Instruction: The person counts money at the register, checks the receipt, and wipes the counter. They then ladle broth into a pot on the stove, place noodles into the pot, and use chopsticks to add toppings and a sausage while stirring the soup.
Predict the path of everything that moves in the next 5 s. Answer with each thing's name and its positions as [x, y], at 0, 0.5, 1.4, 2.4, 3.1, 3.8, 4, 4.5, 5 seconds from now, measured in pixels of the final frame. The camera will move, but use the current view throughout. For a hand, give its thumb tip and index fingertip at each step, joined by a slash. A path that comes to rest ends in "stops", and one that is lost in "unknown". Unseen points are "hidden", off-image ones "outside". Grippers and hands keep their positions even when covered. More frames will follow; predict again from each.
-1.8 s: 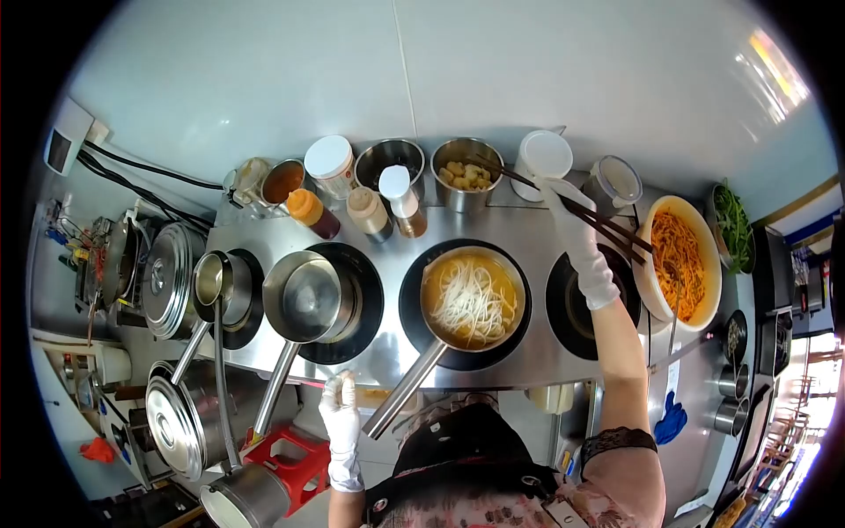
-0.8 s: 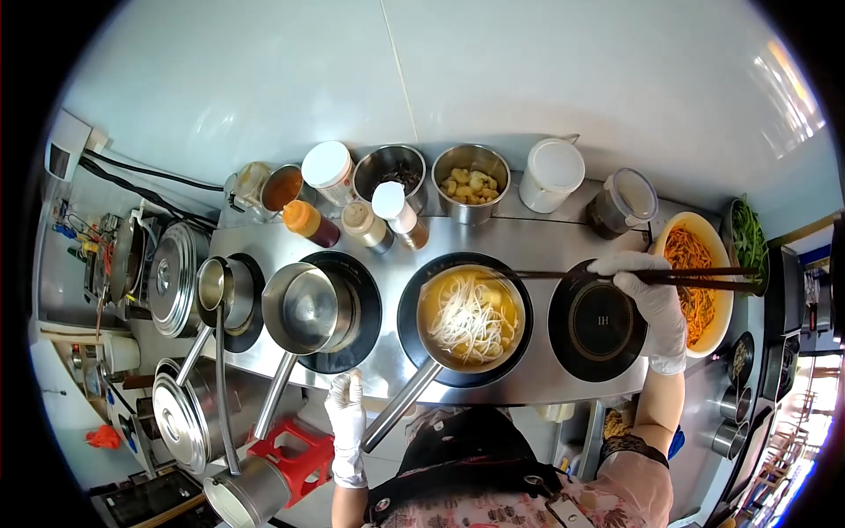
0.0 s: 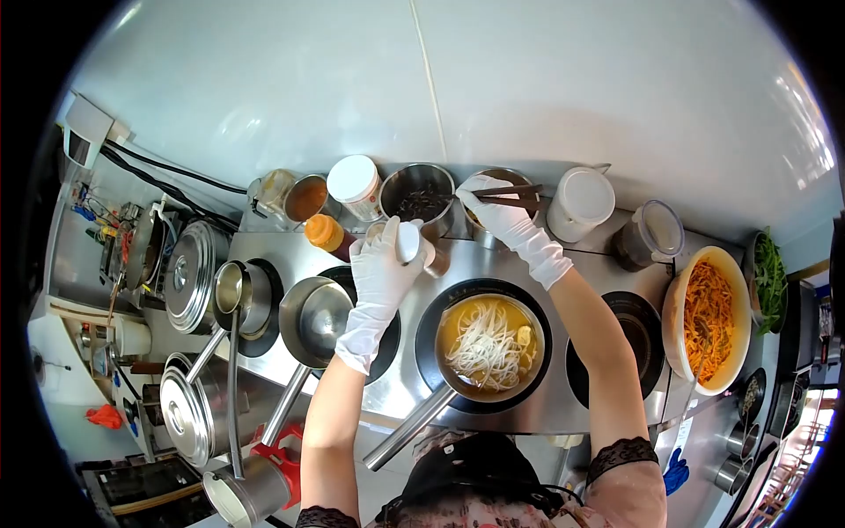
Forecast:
long dark wooden chopsticks: [486, 195] [537, 204] [593, 438] [560, 458] [617, 451] [526, 444] [529, 447] [536, 438] [537, 438]
small metal serving ladle: [695, 378] [695, 378] [695, 378] [695, 378] [695, 378] [708, 358] [728, 328] [713, 312] [720, 344]
clump of dark mushroom shreds: [425, 203] [424, 198] [479, 338] [509, 327] stops
left hand: [422, 253]/[396, 217] [404, 287]/[364, 246] [399, 440]/[382, 414] [403, 451]/[393, 426] [457, 455]/[455, 450] [515, 413]/[520, 421] [521, 418]/[527, 421] [526, 408]/[531, 416] [526, 406]/[532, 415]
right hand: [461, 192]/[460, 195] [491, 192]/[490, 188] [564, 428]/[567, 417] [532, 441]/[533, 434] [623, 445]/[611, 443] [697, 392]/[703, 384] [725, 356]/[729, 355] [715, 345]/[719, 337] [729, 343]/[722, 338]

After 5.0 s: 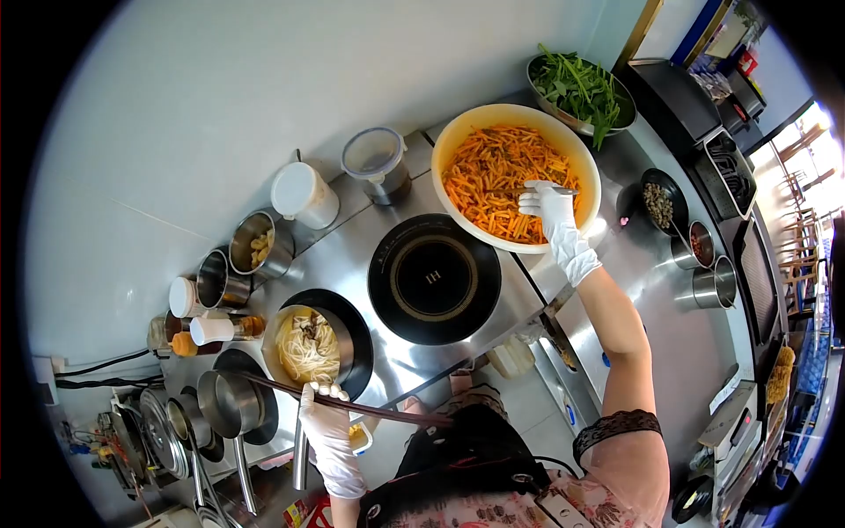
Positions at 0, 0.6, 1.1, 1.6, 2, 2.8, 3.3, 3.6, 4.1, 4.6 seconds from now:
long dark wooden chopsticks: [341, 404] [339, 407] [335, 411] [317, 422] [306, 431] [273, 458] [294, 445] [323, 440] [364, 441] [323, 402]
small metal serving ladle: [539, 189] [555, 184] [573, 181] [577, 180] [543, 172] [303, 368] [491, 208] [523, 228] [527, 239] [527, 239]
scoop of orange vegetable strips: hidden hidden [511, 174] [510, 170] [476, 163] [301, 364] [301, 364] [301, 364] [301, 364] [285, 362]
left hand: [306, 383]/[313, 387] [306, 386]/[314, 391] [298, 390]/[306, 394] [288, 404]/[297, 408] [278, 415]/[284, 417] [254, 445]/[263, 448] [267, 428]/[276, 434] [279, 415]/[290, 422] [325, 415]/[347, 405] [306, 466]/[292, 456]
right hand: [536, 181]/[526, 183] [554, 178]/[544, 180] [586, 173]/[574, 175] [590, 174]/[581, 176] [579, 166]/[563, 167] [333, 407]/[315, 400] [518, 267]/[516, 246] [547, 264]/[531, 235] [361, 449]/[348, 447] [312, 407]/[304, 401]

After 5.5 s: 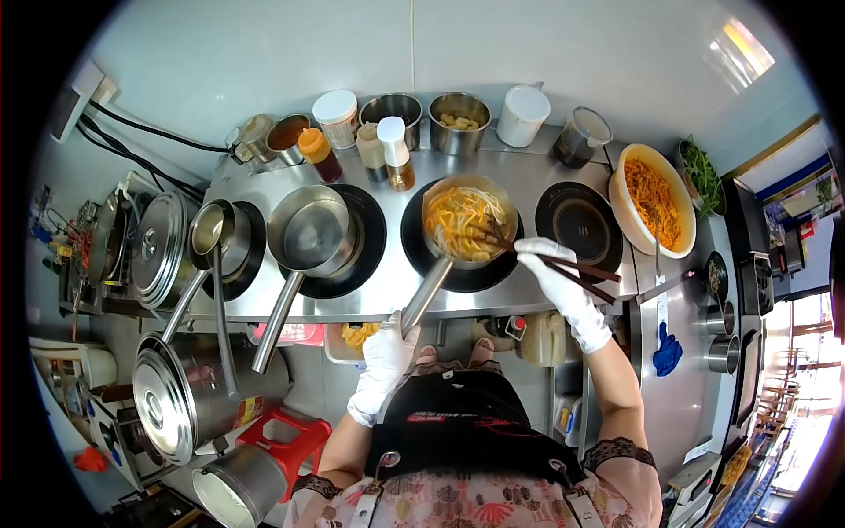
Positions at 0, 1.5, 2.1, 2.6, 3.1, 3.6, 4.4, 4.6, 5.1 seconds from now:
long dark wooden chopsticks: [544, 260] [569, 243] [591, 250] [586, 259] [576, 238] [535, 227] [552, 225] [562, 239] [545, 245]
scoop of orange vegetable strips: [456, 215] [460, 218] [465, 218] [499, 222] [489, 214] hidden hidden hidden hidden
white noodles: [466, 223] [471, 225] [477, 225] [503, 233] [499, 231] [476, 223] stops
left hand: [416, 329]/[395, 314] [411, 327]/[393, 312] [433, 332]/[430, 330] [410, 323]/[392, 312] stops
right hand: [522, 258]/[521, 251] [544, 240]/[544, 241] [613, 240]/[600, 241] [571, 256]/[566, 251] [565, 238]/[560, 233] [519, 227]/[515, 220] [534, 219]/[530, 214] [543, 235]/[543, 233] [531, 243]/[527, 235]

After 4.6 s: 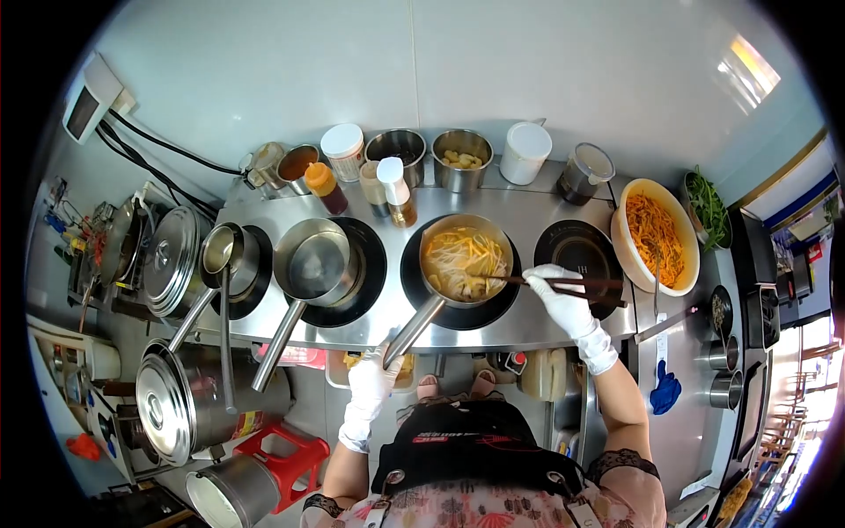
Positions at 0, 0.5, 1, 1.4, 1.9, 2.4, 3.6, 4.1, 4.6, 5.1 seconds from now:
long dark wooden chopsticks: [549, 284] [531, 290] [535, 294] [532, 269] [517, 268] stops
right hand: [530, 280]/[530, 278] [516, 289]/[514, 280] [511, 295]/[508, 291] [516, 264]/[513, 258] [499, 263]/[497, 259] stops

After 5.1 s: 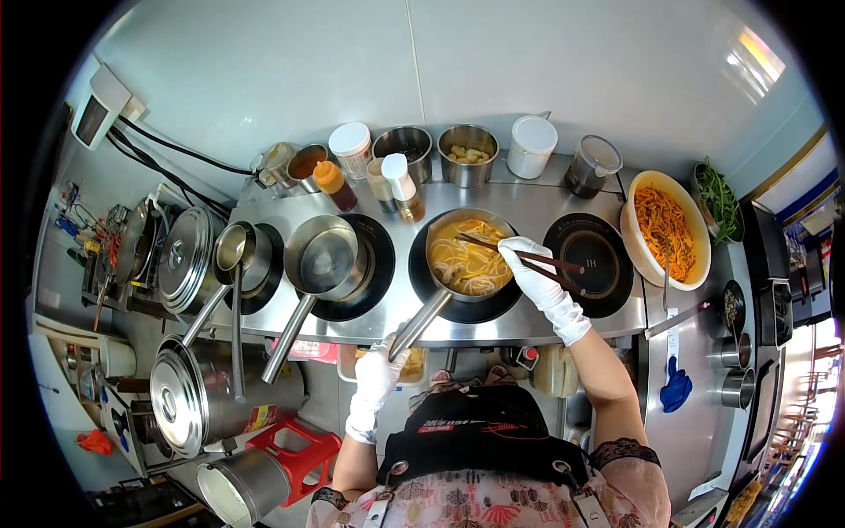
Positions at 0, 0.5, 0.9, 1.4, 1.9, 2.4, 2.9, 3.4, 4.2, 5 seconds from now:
long dark wooden chopsticks: [524, 257] [550, 253] [550, 263] [540, 273] [533, 270] [532, 271] [554, 269] [539, 249] [588, 253] [578, 290]
right hand: [504, 251]/[503, 247] [533, 247]/[530, 243] [532, 261]/[530, 254] [525, 271]/[523, 264] [516, 267]/[515, 259] [515, 268]/[515, 259] [529, 264]/[527, 260] [520, 248]/[520, 245] [573, 246]/[569, 246] [608, 286]/[596, 286]

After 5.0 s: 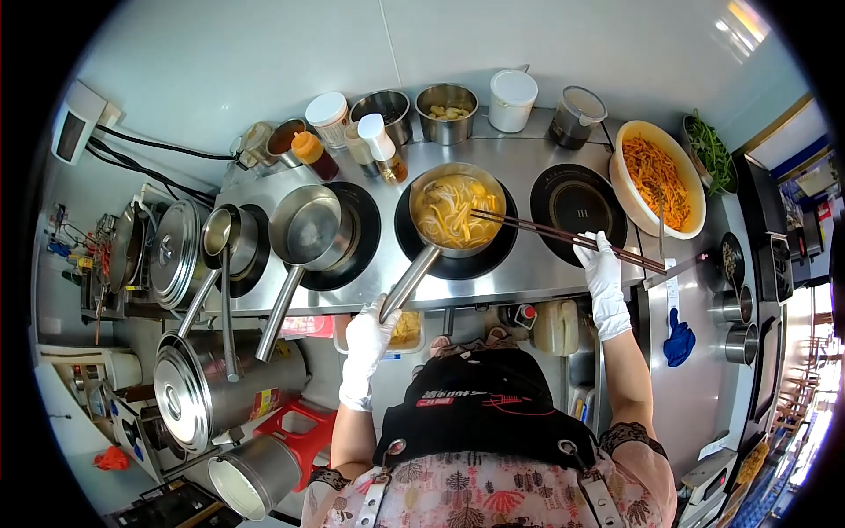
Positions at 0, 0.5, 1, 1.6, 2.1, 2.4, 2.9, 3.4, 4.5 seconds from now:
long dark wooden chopsticks: [570, 238] [572, 244] [586, 255] [671, 360] outside outside outside stops
left hand: [399, 313]/[381, 297] [398, 314]/[383, 298] [396, 318]/[383, 299] [452, 320]/[436, 295] [613, 432]/[606, 412] [644, 470]/[644, 457] [658, 491]/[660, 476] [653, 492]/[656, 477] [648, 487]/[649, 474]
right hand: [601, 232]/[589, 233] [600, 239]/[590, 240] [602, 245]/[590, 247] [685, 366]/[679, 360] outside outside outside stops

